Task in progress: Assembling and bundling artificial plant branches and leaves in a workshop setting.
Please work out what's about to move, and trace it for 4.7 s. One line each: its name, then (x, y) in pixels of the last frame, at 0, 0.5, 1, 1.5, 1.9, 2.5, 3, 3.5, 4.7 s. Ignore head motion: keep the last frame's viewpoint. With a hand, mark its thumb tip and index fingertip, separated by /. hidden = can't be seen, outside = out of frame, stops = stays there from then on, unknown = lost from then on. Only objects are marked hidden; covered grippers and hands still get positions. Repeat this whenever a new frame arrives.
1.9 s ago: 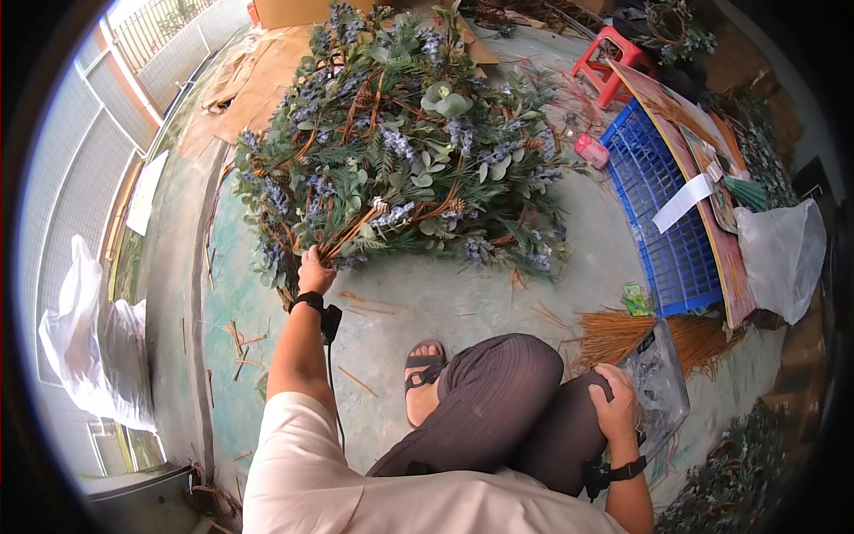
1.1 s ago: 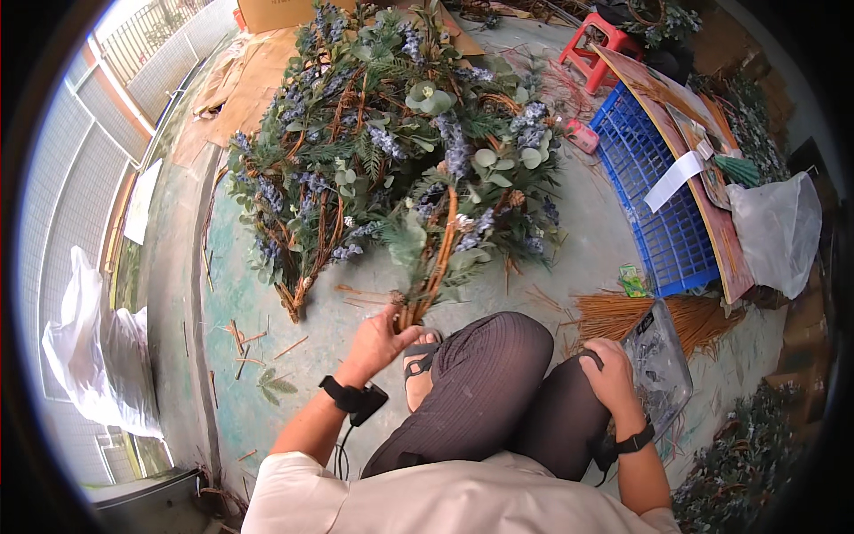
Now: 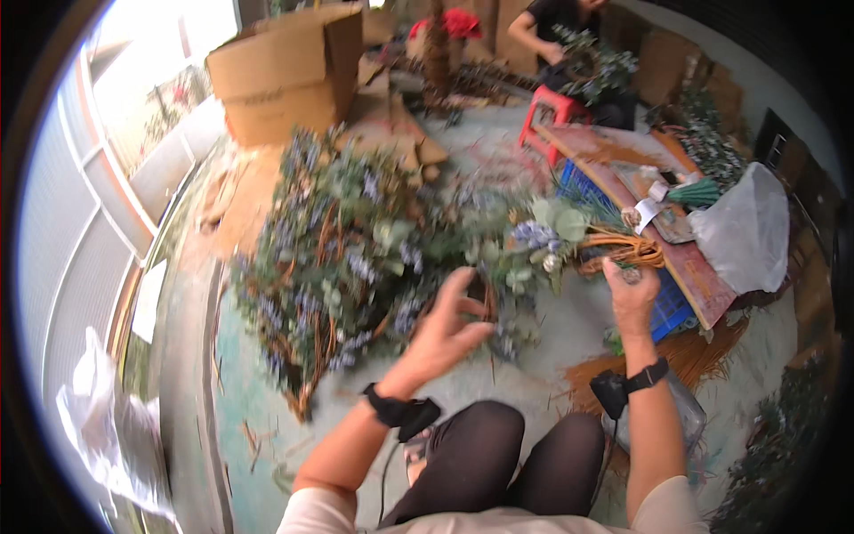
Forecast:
wicker wreath with artificial leaves and blue flowers: (534, 247) (601, 365) (604, 366) (604, 352) (568, 373) (578, 378) (586, 382) (569, 400) (555, 402)
left hand: (484, 330)/(465, 272) (514, 75)/(483, 34) (568, 376)/(570, 330) (562, 392)/(570, 337) (517, 402)/(535, 357) (517, 405)/(535, 361) (564, 362)/(572, 350) (541, 361)/(552, 355) (535, 370)/(539, 350)
right hand: (603, 265)/(621, 245) (649, 288)/(652, 300) (624, 314)/(639, 322) (696, 314)/(684, 309) (623, 350)/(633, 335) (627, 368)/(653, 307) (626, 360)/(643, 320) (603, 363)/(621, 332) (589, 360)/(604, 325)

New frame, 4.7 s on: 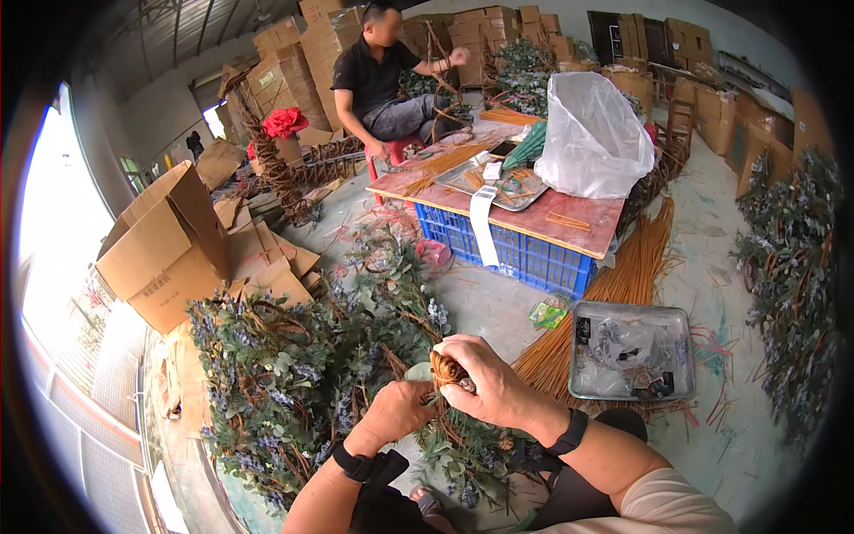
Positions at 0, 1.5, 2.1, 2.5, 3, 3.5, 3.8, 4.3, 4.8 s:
wicker wreath with artificial leaves and blue flowers: (460, 430) (458, 438) (459, 435) (457, 433) (458, 437) (468, 397) (479, 398) (473, 389) (463, 381)
left hand: (436, 411)/(433, 392) (427, 403)/(438, 419) (424, 399)/(438, 417) (437, 406)/(438, 415) (440, 412)/(450, 421) (437, 415)/(449, 434) (437, 434)/(438, 438) (464, 425)/(446, 395) (464, 409)/(459, 402)
right hand: (452, 387)/(444, 352) (450, 396)/(442, 360) (454, 394)/(446, 355) (454, 392)/(446, 353) (458, 396)/(450, 356) (492, 332)/(487, 295) (515, 306)/(506, 277) (472, 308)/(465, 280) (443, 296)/(448, 258)

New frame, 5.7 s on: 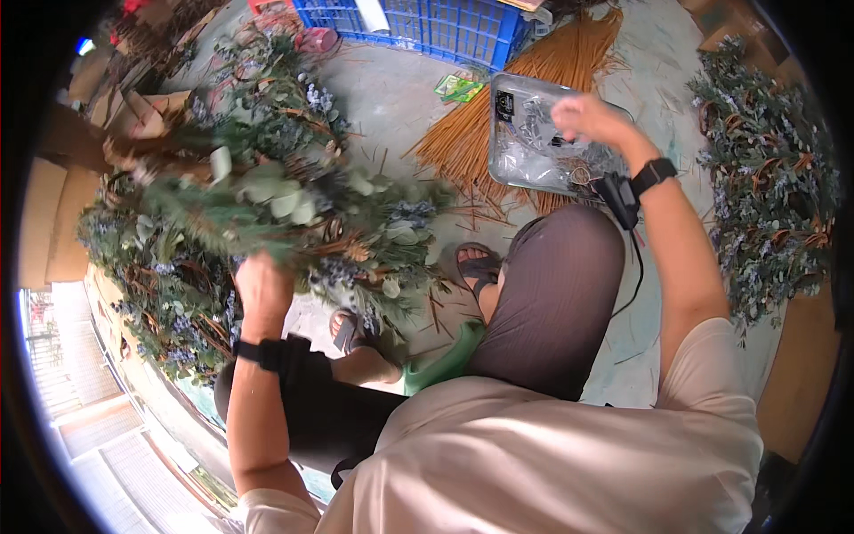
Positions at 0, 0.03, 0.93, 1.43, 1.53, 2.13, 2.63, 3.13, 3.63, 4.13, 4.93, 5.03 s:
wicker wreath with artificial leaves and blue flowers: (287, 214) (279, 213) (323, 183) (317, 186) (318, 185) (323, 184) (324, 180) (324, 183) (322, 182) (320, 185) (329, 188) (338, 203)
left hand: (295, 251)/(283, 261) (290, 254)/(280, 264) (299, 189)/(283, 204) (291, 197)/(277, 213) (295, 196)/(281, 214) (300, 192)/(286, 208) (302, 192)/(289, 208) (300, 193)/(290, 208) (300, 198)/(285, 215) (298, 200)/(285, 215) (333, 241)/(318, 253) (349, 250)/(332, 257)
right hand: (554, 116)/(553, 117) (563, 127)/(561, 129) (582, 199)/(580, 201) (556, 185)/(555, 181) (553, 186)/(552, 183) (558, 190)/(559, 192) (579, 190)/(580, 191) (584, 193)/(582, 193) (569, 155)/(565, 156) (581, 155)/(577, 149) (596, 122)/(592, 119) (599, 115)/(597, 115)

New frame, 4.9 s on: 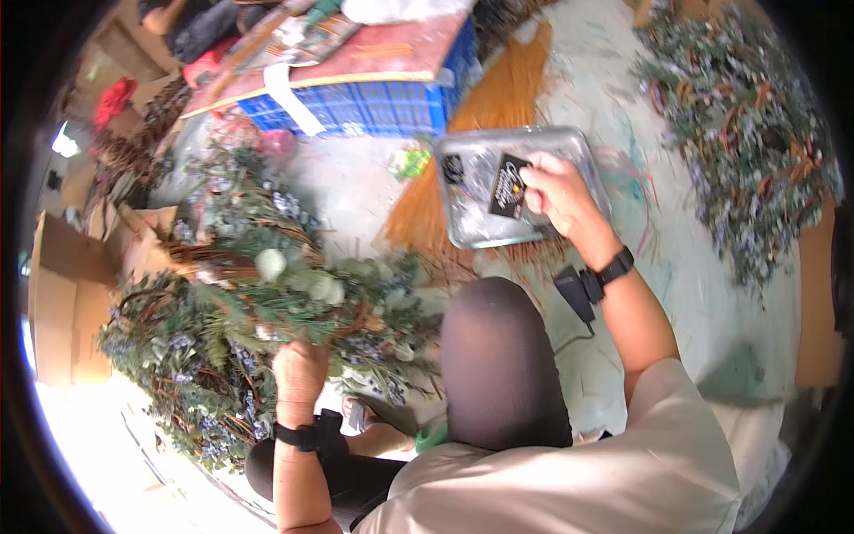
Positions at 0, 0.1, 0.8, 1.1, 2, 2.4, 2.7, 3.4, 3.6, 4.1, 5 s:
wicker wreath with artificial leaves and blue flowers: (307, 300) (317, 312) (288, 335) stops
black paper hang tag: (510, 186) (501, 191) (368, 401) (327, 384) (325, 411) (324, 409) (324, 409) (312, 428) (311, 435) (315, 431) (342, 413)
left hand: (322, 343)/(312, 355) (337, 348)/(325, 356) (349, 393)/(355, 385) (309, 382)/(313, 372) (306, 397)/(310, 395) (306, 396)/(309, 394) (305, 397)/(307, 394) (290, 414)/(304, 415) (292, 420)/(305, 423) (295, 418)/(312, 415) (321, 394)/(326, 393)
right hand: (525, 175)/(521, 172) (518, 172)/(519, 172) (358, 375)/(363, 376) (343, 360)/(349, 360) (333, 381)/(331, 383) (357, 391)/(346, 389) (372, 395)/(342, 359) (361, 385)/(362, 389) (353, 388)/(354, 392) (344, 395)/(346, 401) (351, 384)/(353, 387)

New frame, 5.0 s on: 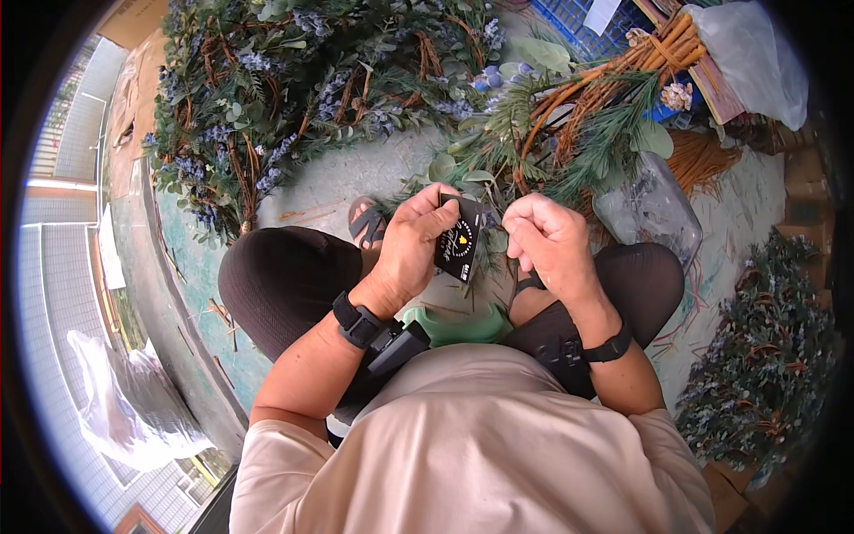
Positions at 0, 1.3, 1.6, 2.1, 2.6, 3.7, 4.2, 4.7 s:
wicker wreath with artificial leaves and blue flowers: (563, 131) (563, 131) (563, 131) (563, 131) (563, 131) (501, 95) (420, 95) (444, 129)
black paper hang tag: (459, 240) (469, 250) (478, 262) (494, 282) (507, 300) (509, 306) (522, 256) (512, 205)
left hand: (454, 202)/(460, 206) (476, 227)/(487, 226) (486, 235)/(489, 223) (474, 213)/(473, 222) (496, 259)/(489, 254) (478, 140)/(457, 138) (383, 126)/(381, 102) (432, 170)/(436, 156)
right hand: (511, 224)/(507, 228) (493, 236)/(481, 226) (501, 242)/(497, 237) (499, 252)/(488, 247) (505, 237)/(501, 244) (510, 255)/(508, 257) (515, 190)/(513, 194) (500, 155)/(495, 153)

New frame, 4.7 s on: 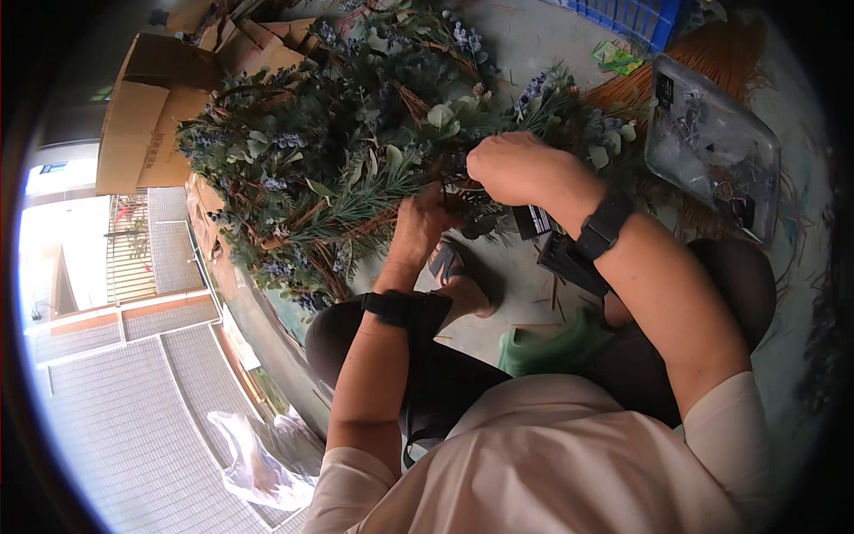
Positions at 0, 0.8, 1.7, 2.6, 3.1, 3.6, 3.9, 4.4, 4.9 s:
wicker wreath with artificial leaves and blue flowers: (434, 180) (426, 185) (382, 250) (420, 244) (415, 241) (415, 234) (418, 234) (400, 247) (389, 257)
black paper hang tag: (532, 220) (516, 217) (513, 248) hidden hidden hidden hidden hidden hidden
left hand: (453, 214)/(453, 198) (461, 210)/(458, 204) (434, 254)/(436, 258) (406, 297)/(406, 298) (414, 273)/(411, 275) (414, 264)/(414, 263) (409, 266)/(407, 259) (415, 270)/(412, 257) (409, 267)/(413, 256)
right hand: (497, 177)/(495, 176) (470, 181)/(472, 183) (449, 241)/(451, 235) (428, 272)/(432, 270) (422, 261)/(421, 255) (425, 254)/(424, 250) (425, 265)/(422, 259) (430, 269)/(429, 267) (423, 242)/(425, 243)

